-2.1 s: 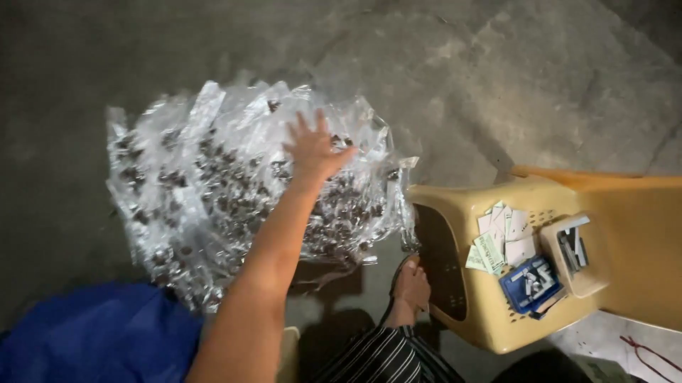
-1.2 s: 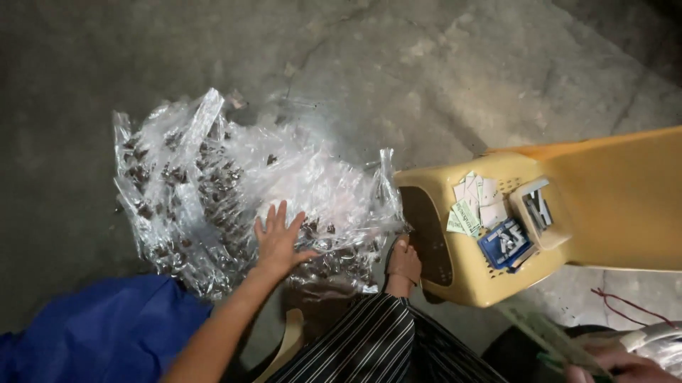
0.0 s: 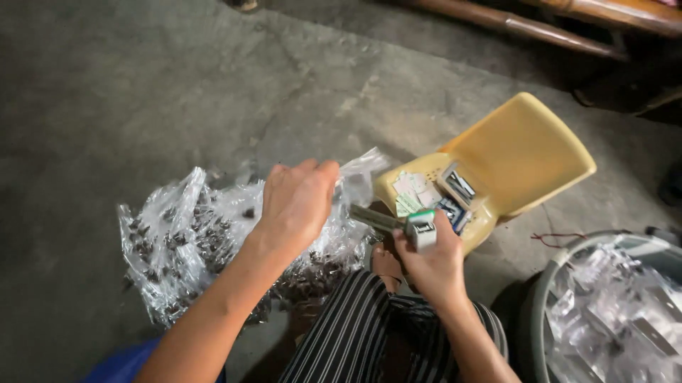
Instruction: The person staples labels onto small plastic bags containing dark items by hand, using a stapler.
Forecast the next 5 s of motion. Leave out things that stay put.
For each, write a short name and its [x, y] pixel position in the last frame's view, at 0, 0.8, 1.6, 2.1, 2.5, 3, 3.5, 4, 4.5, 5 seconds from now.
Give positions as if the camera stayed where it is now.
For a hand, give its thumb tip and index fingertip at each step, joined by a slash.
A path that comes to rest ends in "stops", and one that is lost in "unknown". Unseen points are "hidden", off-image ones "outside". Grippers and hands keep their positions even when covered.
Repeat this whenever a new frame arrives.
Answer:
green and white stapler: [422, 231] [464, 250] [423, 189] [491, 212] [534, 222] [476, 222] [477, 196] [499, 227] [479, 199] [509, 204]
green paper label: [373, 218] [387, 236] [377, 224] [424, 204] [470, 207] [431, 220] [404, 188] [409, 222] [394, 224] [380, 192]
small clear bag of dark items: [357, 176] [378, 270] [377, 253] [414, 215] [436, 215] [430, 233] [388, 218] [389, 273] [392, 245] [362, 239]
small clear bag of dark items: hidden hidden hidden hidden hidden [341, 232] [363, 255] hidden hidden hidden
left hand: [329, 187]/[325, 196] [395, 288]/[407, 254] [390, 232]/[388, 212] [422, 221]/[426, 193] [348, 246]/[353, 239] [357, 204]/[357, 214] [378, 259]/[365, 218] [403, 261]/[419, 234] [399, 230]/[395, 220] [377, 201]/[374, 200]
right hand: [393, 232]/[410, 226] [415, 256]/[440, 237] [415, 163]/[413, 186] [453, 206]/[473, 198] [496, 212]/[526, 209] [450, 226]/[465, 213] [432, 194]/[445, 186] [443, 230]/[473, 220] [450, 184]/[455, 195] [472, 189]/[481, 188]

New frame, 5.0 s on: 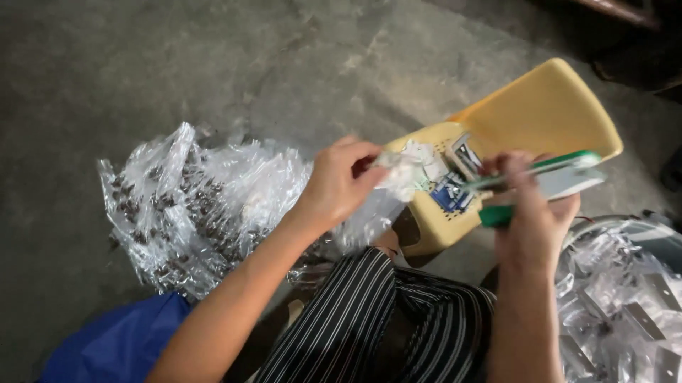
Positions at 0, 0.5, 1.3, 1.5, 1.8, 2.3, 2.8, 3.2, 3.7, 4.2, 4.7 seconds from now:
green and white stapler: [543, 184] [529, 202] [431, 191] [439, 181] [497, 216] [495, 217] [475, 217] [484, 164] [455, 167] [507, 189] [477, 218]
green paper label: [394, 162] [473, 171] [378, 178] [388, 177] [412, 176] [395, 184] [379, 192] [397, 202] [396, 208] [377, 190] [423, 180]
small clear bag of dark items: [371, 213] [433, 184] [376, 202] [381, 211] [394, 234] [402, 259] [381, 235] [394, 230] [394, 246] [370, 227] [403, 210]
small clear bag of dark items: hidden hidden [354, 130] [393, 170] [423, 167] hidden hidden hidden hidden hidden hidden
left hand: [390, 172]/[387, 170] [330, 167]/[309, 169] [340, 159]/[336, 156] [383, 217]/[367, 193] [433, 223]/[434, 117] [421, 212]/[446, 216] [393, 210]/[388, 174] [408, 207]/[406, 200] [410, 217]/[401, 206] [366, 203]/[354, 187] [426, 242]/[392, 177]
right hand: [502, 164]/[512, 163] [489, 196]/[520, 187] [402, 198]/[421, 187] [402, 181]/[423, 172] [441, 205]/[474, 199] [434, 215]/[469, 204] [412, 205]/[446, 200] [474, 139]/[469, 161] [448, 133]/[446, 169] [468, 177]/[475, 178] [428, 211]/[448, 204]

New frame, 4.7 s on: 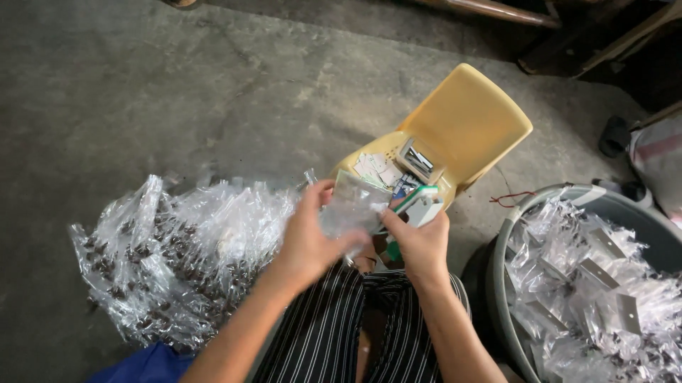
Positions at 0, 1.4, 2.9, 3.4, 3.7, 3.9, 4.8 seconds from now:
green and white stapler: [416, 211] [435, 227] [584, 265] [607, 295] outside [659, 273] [442, 193]
green paper label: [360, 186] [392, 232] [565, 270] hidden hidden hidden hidden
small clear bag of dark items: [350, 216] [392, 254] [592, 245] hidden hidden hidden hidden
green paper label: hidden [369, 188] [369, 188] [369, 188] [369, 188] [376, 189] [398, 193]
left hand: [371, 239]/[332, 188] [398, 279]/[396, 255] unknown
right hand: [372, 212]/[389, 203] [421, 243]/[430, 218] [581, 275]/[599, 264] [593, 294]/[611, 288] [659, 279]/[677, 277] unknown

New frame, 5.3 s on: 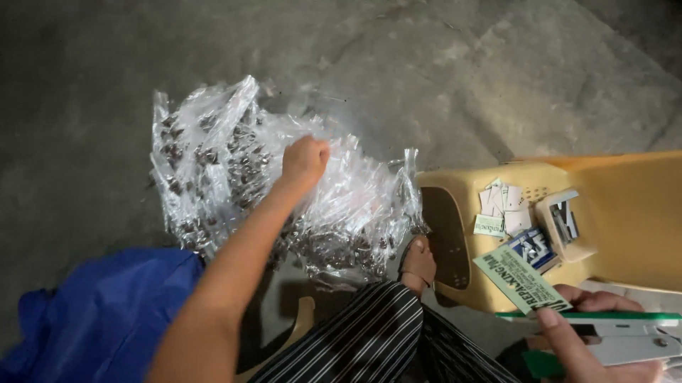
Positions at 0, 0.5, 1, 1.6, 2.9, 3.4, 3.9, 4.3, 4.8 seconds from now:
green and white stapler: [607, 340] [582, 310] [591, 285] outside [643, 347] [604, 323] [548, 280] outside outside
green paper label: [521, 281] [501, 264] [489, 218] [509, 318] [557, 290] [516, 272] [480, 229] [546, 334] [520, 306]
small clear bag of dark items: hidden [332, 189] [464, 321] outside [482, 272] [468, 265] [453, 260] outside [435, 377]
small clear bag of dark items: hidden hidden hidden hidden hidden [327, 179] [465, 267] hidden hidden
left hand: [317, 159]/[317, 158] [333, 175]/[332, 178] [482, 358]/[450, 303] outside [400, 203]/[399, 207] [342, 191]/[334, 197] [439, 334]/[424, 315] outside [478, 310]/[493, 304]
right hand: [545, 307]/[582, 308] [523, 288]/[548, 278] [523, 262]/[557, 265] [553, 367]/[614, 362] [576, 307]/[614, 311] [544, 292]/[568, 289] [497, 259]/[534, 268] [587, 357]/[642, 379] [615, 356]/outside

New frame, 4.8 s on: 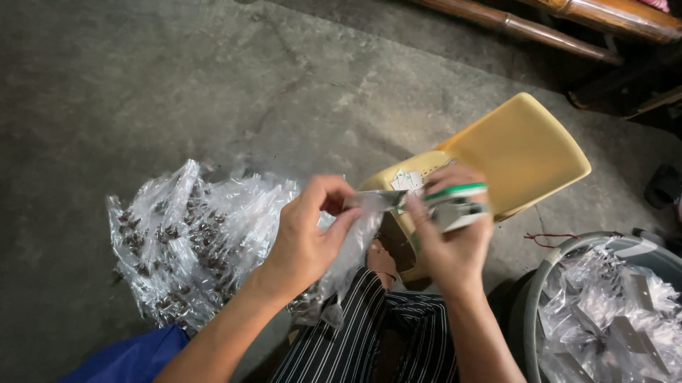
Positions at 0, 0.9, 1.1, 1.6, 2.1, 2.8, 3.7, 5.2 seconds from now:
green and white stapler: [455, 206] [436, 203] [475, 210] [481, 213] [412, 205] [467, 220] [437, 172] [404, 230]
green paper label: [378, 198] [388, 194] [420, 197] [430, 199] [366, 198] hidden [380, 207] [377, 210]
small clear bag of dark items: [346, 250] [375, 216] [393, 216] [393, 215] [354, 221] [391, 244] [372, 237] [372, 224]
small clear bag of dark items: hidden hidden hidden [296, 228] [353, 150] [410, 228] hidden hidden
left hand: [360, 210]/[359, 197] [375, 203]/[377, 191] [345, 204]/[346, 204] [301, 233]/[296, 237] [350, 182]/[345, 186] [406, 223]/[420, 215] [377, 222]/[369, 201] [376, 231]/[356, 182]
right hand: [411, 191]/[434, 195] [393, 205]/[418, 190] [437, 209]/[458, 197] [444, 214]/[462, 204] [379, 212]/[394, 201] [420, 217]/[445, 207] [421, 147]/[423, 177] [386, 225]/[395, 220]

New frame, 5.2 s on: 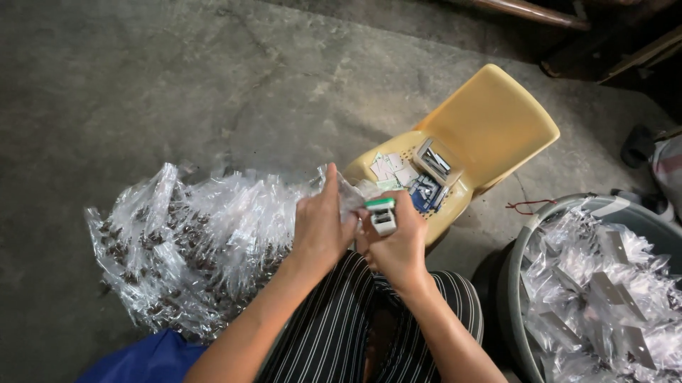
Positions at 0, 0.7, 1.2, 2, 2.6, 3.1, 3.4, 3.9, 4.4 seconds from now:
green and white stapler: [382, 216] [389, 202] [399, 222] [563, 217] outside outside [597, 347] [490, 224] [464, 204]
green paper label: [354, 199] [354, 195] [354, 219] [505, 220] hidden hidden hidden hidden hidden
small clear bag of dark items: [350, 213] [351, 226] [350, 249] [453, 258] outside outside hidden hidden hidden
green paper label: [390, 188] [390, 188] [390, 188] [390, 188] [390, 188] [390, 188] [389, 185] [381, 203] [414, 226]
left hand: [355, 220]/[331, 173] [338, 216]/[335, 204] [363, 234]/[358, 176] [414, 295]/[412, 274] [321, 258]/[321, 246] [355, 215]/[356, 205] [384, 196]/[377, 181] [377, 205]/[373, 204] [267, 206]/[271, 208]
right hand: [363, 213]/[371, 207] [369, 209]/[382, 196] [370, 224]/[383, 216] [514, 231]/[546, 211] outside outside outside [467, 228]/[472, 217] [437, 217]/[444, 200]

